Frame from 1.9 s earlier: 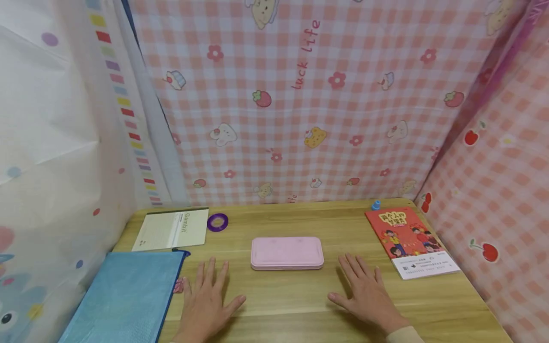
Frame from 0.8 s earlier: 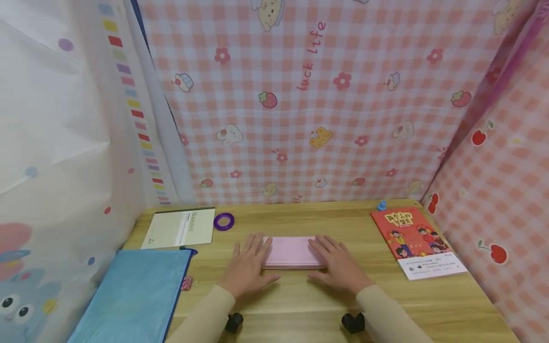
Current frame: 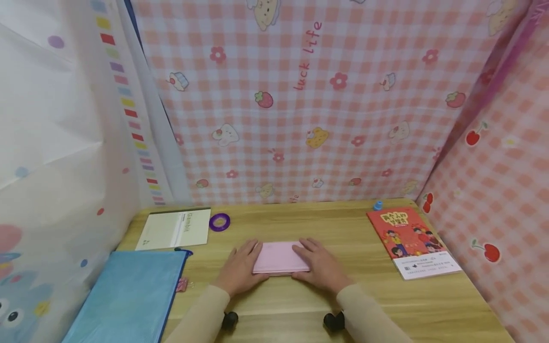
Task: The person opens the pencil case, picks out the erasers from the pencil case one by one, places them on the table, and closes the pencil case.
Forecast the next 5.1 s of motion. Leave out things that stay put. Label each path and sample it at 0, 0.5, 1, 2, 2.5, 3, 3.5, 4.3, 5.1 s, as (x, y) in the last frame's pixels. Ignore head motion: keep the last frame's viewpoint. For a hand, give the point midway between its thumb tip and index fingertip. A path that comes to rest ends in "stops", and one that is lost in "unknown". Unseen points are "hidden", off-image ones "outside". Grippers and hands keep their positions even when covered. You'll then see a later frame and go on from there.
pink pencil case: (282, 258) (269, 274) (265, 283) (265, 283) (262, 282) (262, 274) stops
left hand: (265, 254) (251, 270) (245, 279) (243, 280) (232, 279) stops
right hand: (290, 256) (278, 271) (273, 279) (272, 275) (283, 264) (287, 236) (288, 229) (291, 266) (282, 270)

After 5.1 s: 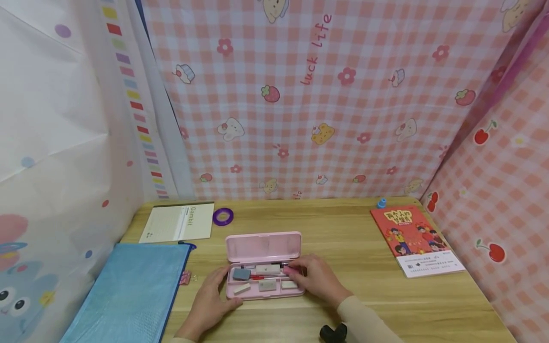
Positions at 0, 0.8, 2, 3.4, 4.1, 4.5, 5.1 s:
pink eraser: (291, 272) (301, 262) (347, 259) stops
long white eraser: (268, 270) (268, 270) (268, 270) (268, 270) (272, 271) (304, 262) (345, 268)
right hand: (285, 265) (296, 259) (339, 253) (272, 264) (277, 266) (307, 259) (344, 263)

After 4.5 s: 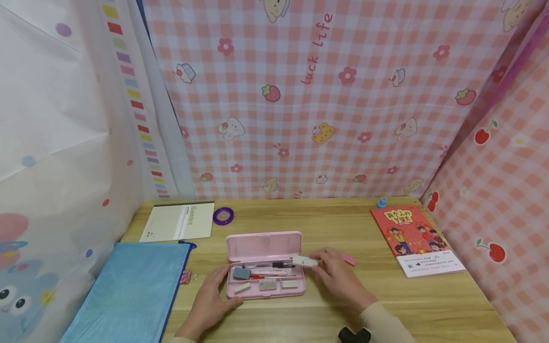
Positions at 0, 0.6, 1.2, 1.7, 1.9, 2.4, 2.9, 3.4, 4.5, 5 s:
long white eraser: (305, 261) (345, 267) (354, 273) stops
off-white eraser: (268, 284) (268, 284) (268, 284) (268, 284) (268, 284) (268, 284) (268, 284) (268, 284) (277, 279) (324, 261)
right hand: (308, 259) (344, 263) (353, 269) (354, 269) (352, 265) (321, 265) (279, 272) (268, 277) (275, 274) (319, 256)

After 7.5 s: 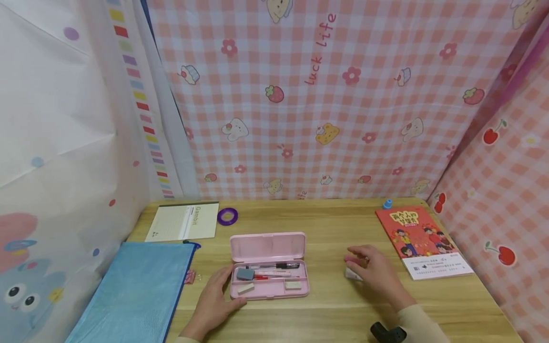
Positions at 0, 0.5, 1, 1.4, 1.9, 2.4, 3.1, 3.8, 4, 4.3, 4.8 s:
small white eraser: (293, 284) (293, 284) (293, 284) (292, 285) (291, 286) (291, 287) (300, 283) (314, 283) (318, 281) (336, 264) (347, 242)
right hand: (342, 252) (307, 271) (293, 280) (290, 282) (289, 284) (290, 283) (299, 275) (310, 280) (314, 277) (329, 261) (340, 239)

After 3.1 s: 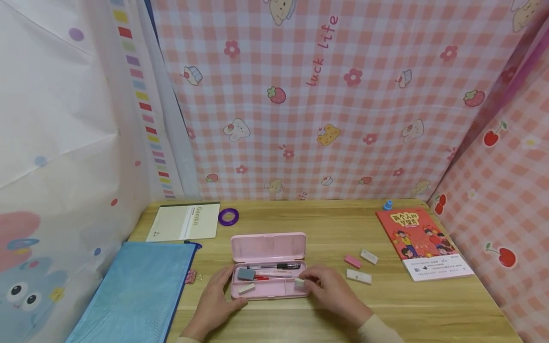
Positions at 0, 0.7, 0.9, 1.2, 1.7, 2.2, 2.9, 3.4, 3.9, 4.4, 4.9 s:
small white eraser: (301, 283) (315, 283) (319, 281) (337, 264) (348, 243) stops
right hand: (300, 275) (310, 280) (314, 278) (330, 262) (341, 240) (341, 240) (341, 239) (325, 247) (277, 268) (247, 270) (246, 272)

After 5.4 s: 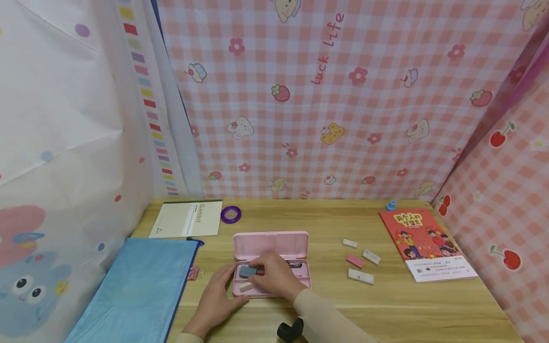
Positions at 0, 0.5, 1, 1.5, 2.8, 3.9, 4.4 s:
blue-gray eraser: (248, 272) (249, 271) (279, 268) (345, 274) (384, 276) stops
right hand: (248, 269) (249, 267) (278, 265) (341, 270) (376, 269) (319, 264) (258, 279)

